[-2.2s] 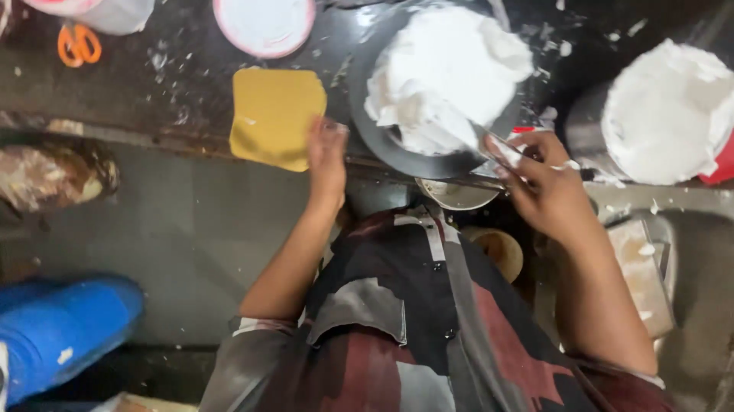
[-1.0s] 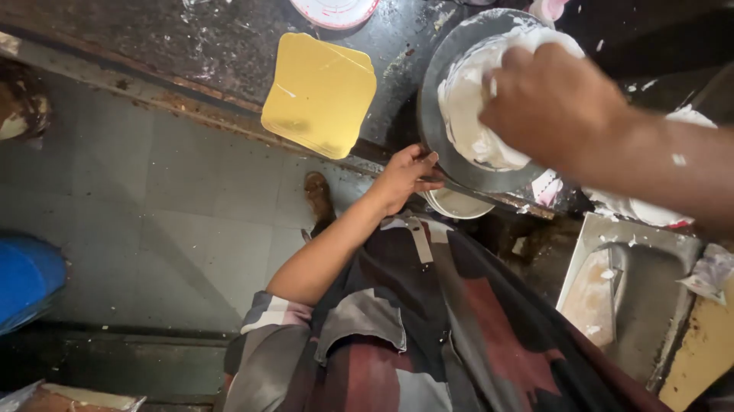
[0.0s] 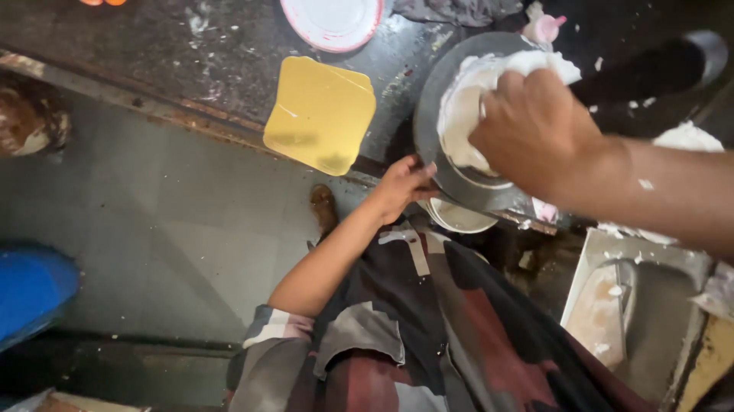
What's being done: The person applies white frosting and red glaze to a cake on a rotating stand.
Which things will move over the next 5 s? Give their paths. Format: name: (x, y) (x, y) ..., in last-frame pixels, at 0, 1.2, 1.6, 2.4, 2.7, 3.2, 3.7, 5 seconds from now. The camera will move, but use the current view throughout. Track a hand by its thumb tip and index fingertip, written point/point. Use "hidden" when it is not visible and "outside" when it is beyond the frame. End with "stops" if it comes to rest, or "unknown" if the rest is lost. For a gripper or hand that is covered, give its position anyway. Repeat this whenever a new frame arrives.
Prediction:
white frosted cake: (499, 103) (513, 101) (513, 101) (513, 101) (484, 100) (496, 93) (503, 99) (490, 128)
round grey cake turntable: (495, 120) (487, 109) (487, 109) (487, 109) (477, 117) (478, 116) (487, 121) (486, 126)
long icing spatula with black handle: (550, 101) outside (716, 216) (595, 211) (565, 155) (494, 136) (507, 136) hidden
left hand: (431, 169)/(438, 161) (584, 225)/(575, 208) (630, 177)/(590, 179) (480, 187)/(457, 142) (411, 158)/(415, 163) (408, 152)/(419, 151) (419, 158)/(427, 159) (429, 177)/(440, 186)
right hand: (517, 144)/(518, 140) outside (694, 225)/(690, 224) (593, 234)/(593, 225) (558, 175)/(568, 169) (534, 171)/(510, 150) (515, 159)/(504, 147) (506, 112)/(515, 106)

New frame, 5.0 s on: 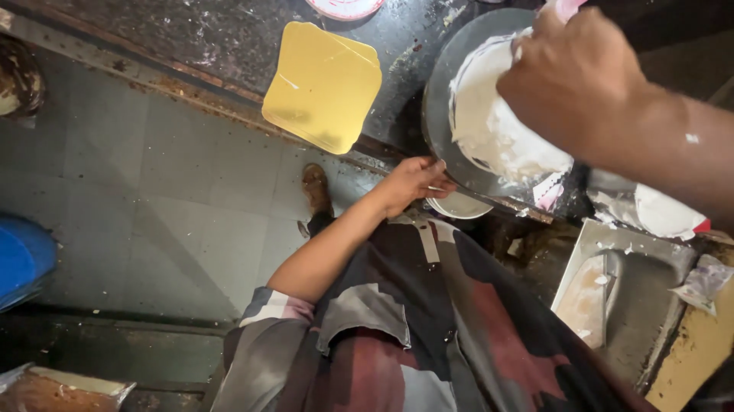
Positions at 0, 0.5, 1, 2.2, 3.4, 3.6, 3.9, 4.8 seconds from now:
white frosted cake: (505, 114) (507, 92) (511, 93) (505, 92) (519, 87) (521, 84) (516, 89) (529, 87)
long icing spatula with black handle: hidden (553, 96) (564, 96) (562, 88) (570, 102) (565, 102) (568, 96) (590, 119)
left hand: (442, 163)/(452, 172) (434, 145)/(442, 147) (439, 150)/(446, 150) (448, 163)/(453, 151) (441, 156)/(447, 149) (440, 146)/(445, 137) (447, 166)/(451, 156) (399, 81)/(437, 82)
right hand: (543, 97)/(551, 91) (551, 136)/(549, 118) (545, 135)/(552, 131) (556, 125)/(552, 116) (563, 136)/(557, 131) (558, 146)/(557, 142) (558, 145)/(554, 137) (572, 160)/(568, 155)

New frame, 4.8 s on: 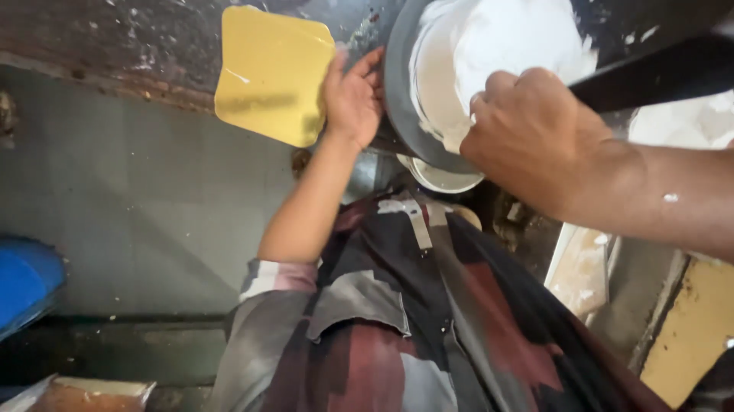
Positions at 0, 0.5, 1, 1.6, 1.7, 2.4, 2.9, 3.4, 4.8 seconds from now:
white frosted cake: (499, 59) (496, 61) (481, 71) (469, 76) (469, 71) (469, 70) (469, 64) (464, 62) (470, 67)
round grey cake turntable: (473, 80) (474, 80) (467, 82) (453, 84) (452, 80) (450, 81) (458, 75) (449, 75) (457, 79)
long icing spatula with black handle: (545, 103) (548, 106) (627, 107) (538, 162) (498, 166) (540, 138) (514, 160) (567, 138) (529, 139)
left hand: (356, 72)/(397, 68) (358, 94)/(413, 101) (386, 110)/(392, 103) (344, 71)/(368, 72) (348, 84)/(384, 99) (332, 98)/(393, 107) (351, 106)/(406, 132) outside (400, 162)/(407, 151)
right hand: (530, 148)/(525, 143) (544, 155)/(537, 136) (626, 152)/(635, 133) (532, 177)/(542, 182) (507, 183)/(518, 177) (523, 168)/(529, 157) (521, 183)/(531, 179) (564, 163)/(575, 153) (532, 169)/(539, 158)

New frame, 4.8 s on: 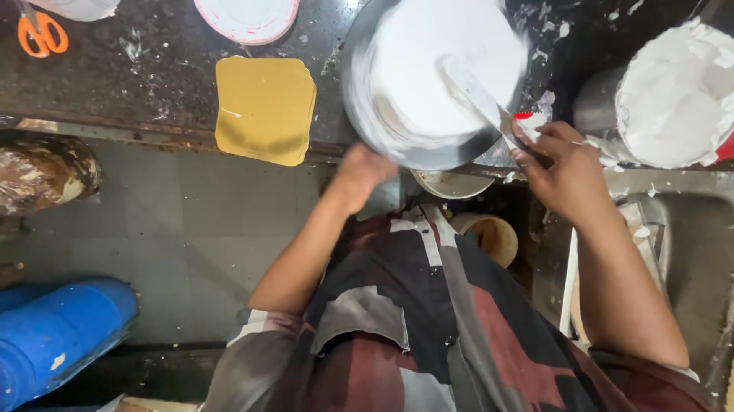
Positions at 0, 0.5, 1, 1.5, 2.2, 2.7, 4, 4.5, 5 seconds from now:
white frosted cake: (442, 69) (447, 65) (437, 67) (442, 45) (445, 55) (446, 62) (439, 59) (440, 63) (434, 64)
long icing spatula with black handle: (507, 126) (522, 110) (502, 136) (490, 70) (499, 77) (497, 76) (494, 72) (572, 168) (615, 220)
left hand: (389, 168)/(396, 158) (343, 132)/(358, 125) (348, 132)/(361, 123) (410, 162)/(427, 171) (335, 125)/(391, 124) (305, 116)/(369, 99) (318, 108)/(380, 109) (344, 97)/(357, 97) (333, 72)/(348, 72)
right hand: (515, 155)/(523, 143) (518, 144)/(525, 139) (535, 150)/(544, 146) (436, 134)/(437, 130) (435, 139)/(439, 134) (433, 135)/(439, 129) (437, 132)/(442, 127) unknown

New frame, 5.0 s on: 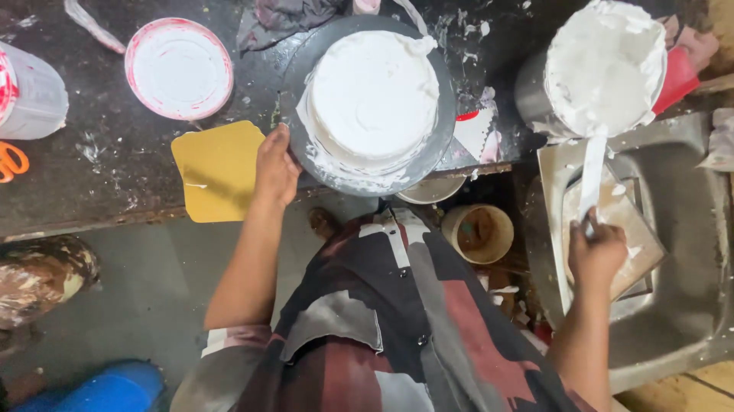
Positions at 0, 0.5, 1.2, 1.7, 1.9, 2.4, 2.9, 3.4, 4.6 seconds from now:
long icing spatula with black handle: (591, 189) (575, 143) (550, 90) (550, 90) hidden hidden hidden hidden hidden
white triangular serrated scraper: (473, 130) (473, 130) (473, 130) (473, 148) (508, 178) (481, 206) (14, 315) outside outside
left hand: (282, 126)/(297, 121) (273, 91)/(292, 91) (281, 135)/(290, 126) (283, 136)/(295, 125) (284, 135)/(296, 124) (233, 187)/(262, 171) (124, 308)/(142, 290) (3, 333)/(32, 313) outside
right hand: (574, 221)/(591, 213) (577, 163)/(583, 139) (472, 155)/(495, 146) (466, 163)/(485, 149) (503, 194)/(506, 190) (486, 219)/(482, 208) (96, 283)/(55, 292) outside outside

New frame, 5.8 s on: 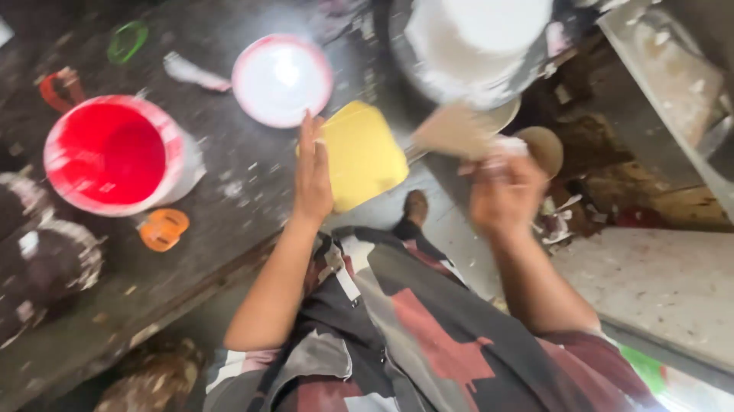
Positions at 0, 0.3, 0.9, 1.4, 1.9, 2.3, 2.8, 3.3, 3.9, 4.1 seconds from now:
white frosted cake: (482, 34) (452, 36) (472, 17) (454, 25) (456, 25) (450, 29) (458, 23) (458, 26) (467, 8) (468, 14)
round grey cake turntable: (473, 48) (446, 52) (461, 36) (446, 44) (447, 42) (443, 46) (448, 42) (450, 43) (458, 26) (458, 33)
white triangular serrated scraper: (456, 132) (578, 44) (532, 55) (529, 56) (527, 58) (526, 62) (524, 63) (523, 66) outside outside
left hand: (317, 147)/(298, 109) (375, 20)/(357, 26) (389, 75)/(382, 78) (448, 128)/(441, 129) (435, 121)/(435, 122) (416, 120)/(422, 125) (458, 132)/(463, 126) (455, 131)/(441, 126) (416, 99)/(415, 100) (404, 99)/(402, 99)
right hand: (485, 156)/(474, 157) (588, 74)/(583, 74) (538, 80)/(534, 69) (537, 83)/(532, 72) (541, 84)/(536, 74) (540, 91)/(534, 80) (534, 91)/(530, 78) (533, 96)/(530, 82) outside (637, 22)/(634, 14)

